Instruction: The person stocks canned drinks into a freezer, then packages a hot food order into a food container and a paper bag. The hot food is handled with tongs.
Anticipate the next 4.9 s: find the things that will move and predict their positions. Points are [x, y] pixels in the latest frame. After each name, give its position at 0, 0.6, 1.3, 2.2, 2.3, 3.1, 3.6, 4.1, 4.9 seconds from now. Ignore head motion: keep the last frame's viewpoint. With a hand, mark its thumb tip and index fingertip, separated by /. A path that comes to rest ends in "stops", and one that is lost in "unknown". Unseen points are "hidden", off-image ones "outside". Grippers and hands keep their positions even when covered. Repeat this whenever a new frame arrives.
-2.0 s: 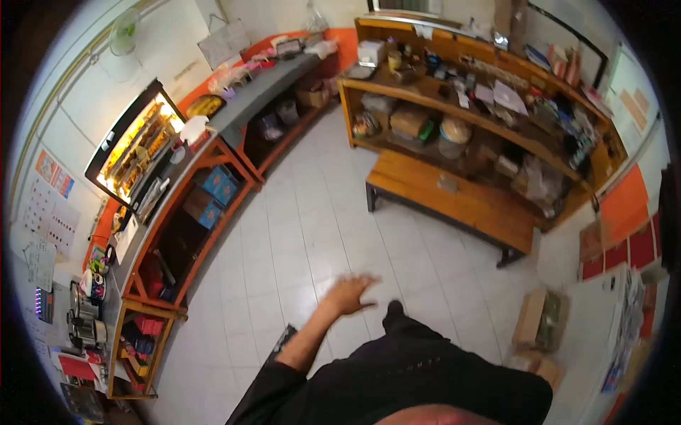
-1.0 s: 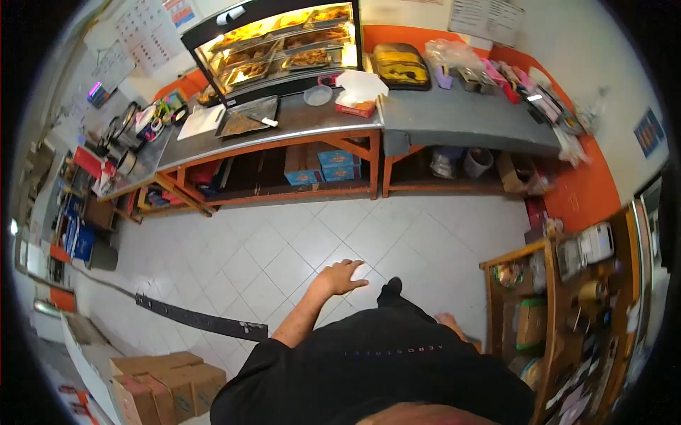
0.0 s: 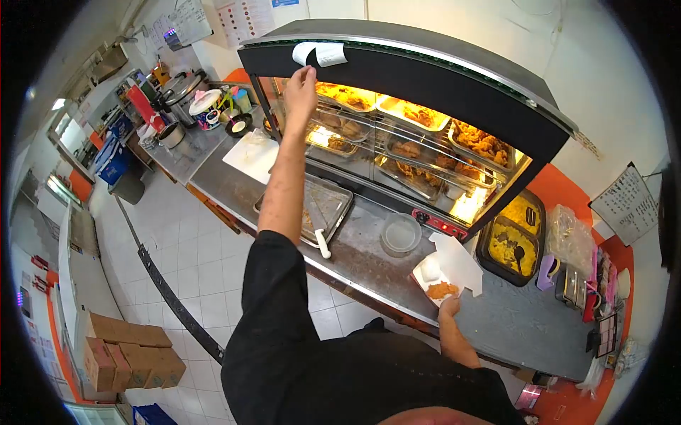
paper takeaway food box: [442, 276] [472, 293] [498, 312] [554, 325] stops
long white order receipt: [302, 52] [292, 54] [381, 119] [564, 264] [579, 256] [609, 273] [612, 279] [609, 284] [561, 295]
short curled white order slip: [331, 54] [331, 54] [402, 132] [577, 277] [590, 273] [619, 275] [622, 281] [619, 286] [578, 296]
red sauce packet: hidden hidden hidden hidden hidden hidden [602, 271] [627, 279] [550, 332]
left hand: [312, 70]/[309, 69] [291, 49]/[297, 57] [379, 129]/[371, 115] [567, 273]/[564, 265] [582, 265]/[580, 258] [612, 276]/[609, 273] [616, 282]/[612, 277] [613, 288]/[611, 283] [566, 300]/[560, 295]
right hand: [456, 289]/[451, 298] [488, 307]/[481, 312] [517, 321]/[513, 325] [598, 321]/[596, 318] [609, 313]/[607, 310] [604, 275]/[604, 277] [604, 272]/[604, 275] [630, 281]/[629, 280] [600, 257]/[599, 254]

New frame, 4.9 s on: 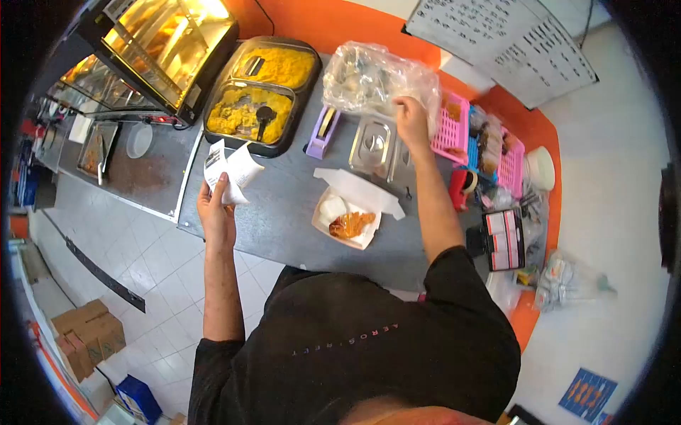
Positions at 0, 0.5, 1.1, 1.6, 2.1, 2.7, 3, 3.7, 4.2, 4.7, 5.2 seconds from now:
long white order receipt: [217, 168] [227, 173] [223, 176] [230, 195] [199, 184] [203, 132] [177, 92] [180, 24] [175, 32] [177, 35] [180, 37]
short curled white order slip: [244, 166] [252, 173] [253, 163] [257, 185] [208, 172] [211, 134] [190, 97] [192, 30] [186, 38] [190, 41] [192, 44]
black mesh food cover: [262, 93] [262, 93] [262, 93] [262, 93] [262, 93] [255, 91] [225, 60] [236, 24] [229, 27] [234, 30] [238, 34]
black serving spoon: [264, 117] [264, 117] [264, 117] [264, 117] [264, 117] [264, 117] [264, 117] [235, 107] [227, 124] [269, 113] [244, 123]
green sauce packet: hidden hidden hidden [383, 157] [352, 166] [312, 179] [293, 185] stops
left hand: [221, 176]/[221, 168] [233, 181]/[228, 176] [230, 178]/[224, 172] [240, 198]/[234, 192] [197, 182]/[203, 177] [201, 127]/[208, 126] [178, 95]/[188, 92] [178, 29]/[192, 25] [173, 36]/[185, 32] [176, 39]/[189, 34] [178, 40]/[192, 37]
right hand: [405, 97]/[404, 91] [379, 86]/[382, 79] [386, 83]/[389, 83] [394, 159]/[393, 153] [279, 150]/[279, 146] [292, 127]/[294, 145] [269, 137]/[274, 141] [243, 110]/[243, 104] [233, 131]/[237, 127] [266, 124]/[270, 126] [237, 132]/[244, 136]

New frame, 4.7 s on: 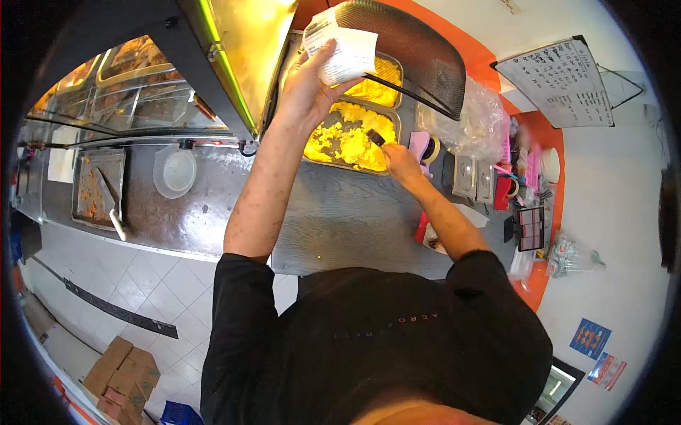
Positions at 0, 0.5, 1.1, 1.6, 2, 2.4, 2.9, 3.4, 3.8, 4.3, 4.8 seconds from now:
long white order receipt: [319, 34] [322, 38] [319, 33] [313, 32] [314, 31] [311, 31] [306, 33] stops
short curled white order slip: [353, 55] [353, 60] [349, 56] [340, 56] [343, 56] [338, 57] [333, 56] stops
black mesh food cover: [400, 55] [403, 61] [402, 60] [396, 61] [396, 58] [392, 58] [389, 64] [390, 61] stops
black serving spoon: [376, 138] [344, 147] [312, 132] [294, 128] [299, 128] [312, 132] [329, 137] [286, 140] [296, 136] [314, 154] [289, 146]
metal tray of scrambled eggs: [350, 138] [350, 138] [339, 136] [336, 133] [336, 133] [331, 138] [324, 144] stops
left hand: [331, 44]/[334, 37] [331, 47]/[338, 43] [327, 43]/[337, 38] [320, 43]/[328, 41] [321, 41]/[332, 40] [316, 43]/[325, 41] [311, 44]/[319, 41] [311, 41]/[322, 40] [314, 38]/[320, 36] stops
right hand: [385, 156]/[385, 156] [348, 162]/[353, 165] [317, 136]/[316, 134] [306, 140]/[308, 140] [303, 141]/[304, 141] [308, 127]/[308, 128] [335, 153]/[337, 153] [285, 151]/[285, 155] [305, 136]/[302, 139] [313, 171]/[313, 173] [292, 149]/[288, 152]

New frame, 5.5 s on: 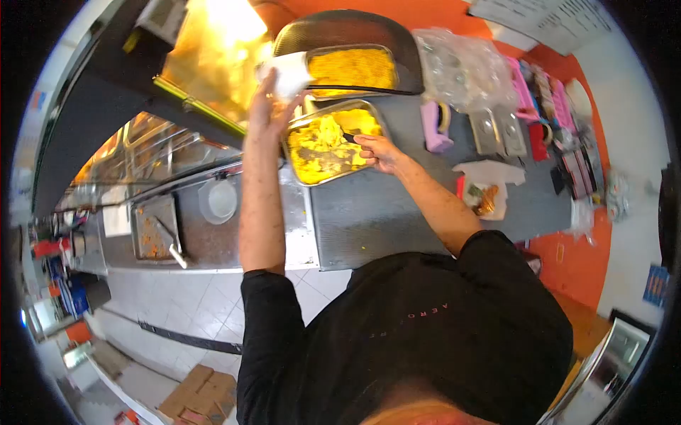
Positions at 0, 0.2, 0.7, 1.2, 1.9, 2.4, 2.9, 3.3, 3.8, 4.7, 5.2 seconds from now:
long white order receipt: [272, 73] [276, 70] [281, 86] [290, 116] [295, 142] [306, 162] [302, 172] [300, 168] [310, 200] [493, 221] [500, 208]
short curled white order slip: [293, 72] [287, 79] [289, 95] [302, 120] [305, 148] [318, 169] [323, 177] [318, 171] [315, 208] [502, 223] [520, 180]
black mesh food cover: [349, 53] [350, 59] [353, 66] [358, 81] [356, 98] [359, 105] [360, 115] stops
black serving spoon: [343, 135] [404, 153] [491, 186] [396, 152] [339, 153] stops
scrap of scrambled egg: hidden hidden hidden hidden [413, 189] [414, 185] [395, 191] [450, 219] [504, 250] hidden hidden
left hand: [272, 72]/[280, 68] [274, 73]/[277, 71] [279, 86]/[279, 83] [288, 115]/[293, 111] [293, 142]/[300, 138] [307, 165]/[310, 159] [313, 173]/[313, 169] [306, 165]/[307, 160] [307, 199]/[309, 192] [498, 229]/[494, 221] [506, 212]/[500, 207]
right hand: [357, 137]/[358, 141] [431, 163]/[432, 167] [498, 205]/[499, 199] [423, 165]/[421, 173] [417, 182]/[411, 176] [417, 186]/[409, 182] [396, 195]/[393, 185] [396, 202]/[394, 199] [509, 250]/[504, 248] [528, 228]/[521, 219] [523, 181]/[524, 180]

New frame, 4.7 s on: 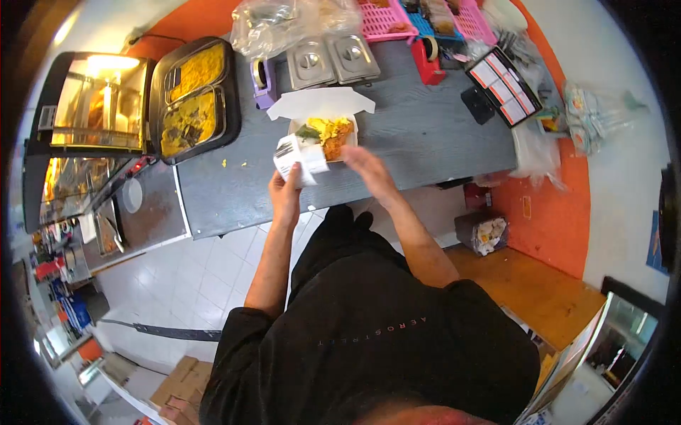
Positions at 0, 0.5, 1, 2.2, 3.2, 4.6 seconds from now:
long white order receipt: [288, 158] [314, 144] [398, 131] stops
short curled white order slip: [314, 159] [412, 113] [420, 100] stops
left hand: [294, 167]/[297, 160] [319, 145]/[319, 141] [401, 132]/[392, 120] [410, 138]/[395, 118] [408, 145]/[398, 119] [408, 146]/[398, 120]
right hand: [349, 157]/[346, 149] [417, 112]/[421, 112] [451, 51]/[453, 51] [428, 134]/[429, 128] [415, 119]/[415, 131] [408, 126]/[413, 130]

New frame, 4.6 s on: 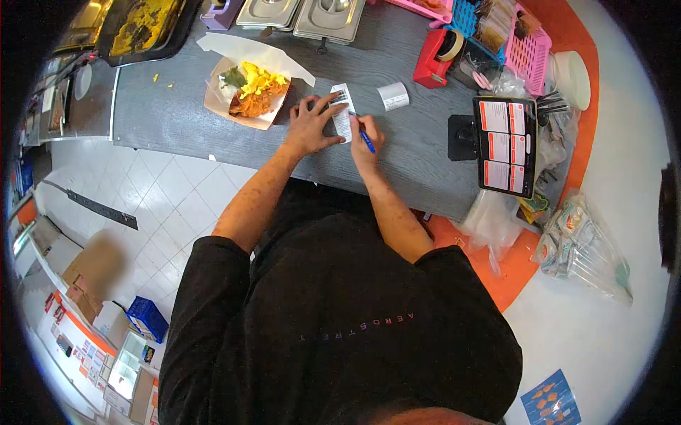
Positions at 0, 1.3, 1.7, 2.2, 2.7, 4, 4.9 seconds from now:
paper takeaway food box: [249, 89] [253, 113] [251, 114] [257, 122] [251, 128] [255, 173] [255, 173]
long white order receipt: [343, 112] [351, 84] stops
short curled white order slip: [394, 96] [394, 96] [394, 96] [394, 96] [394, 96] [377, 134] [347, 196]
blue pen: [365, 136] [337, 89] stops
left hand: [340, 141]/[345, 106] [233, 112]/[222, 101] [214, 123]/[218, 114] [218, 126]/[227, 122] [238, 155]/[258, 120] [350, 153]/[319, 106] [340, 178]/[326, 172]
right hand: [353, 120]/[357, 127] [277, 112]/[292, 104] [287, 98]/[298, 91] [295, 103]/[299, 100] [291, 142]/[271, 123] [400, 142]/[396, 137] [354, 184]/[354, 168]

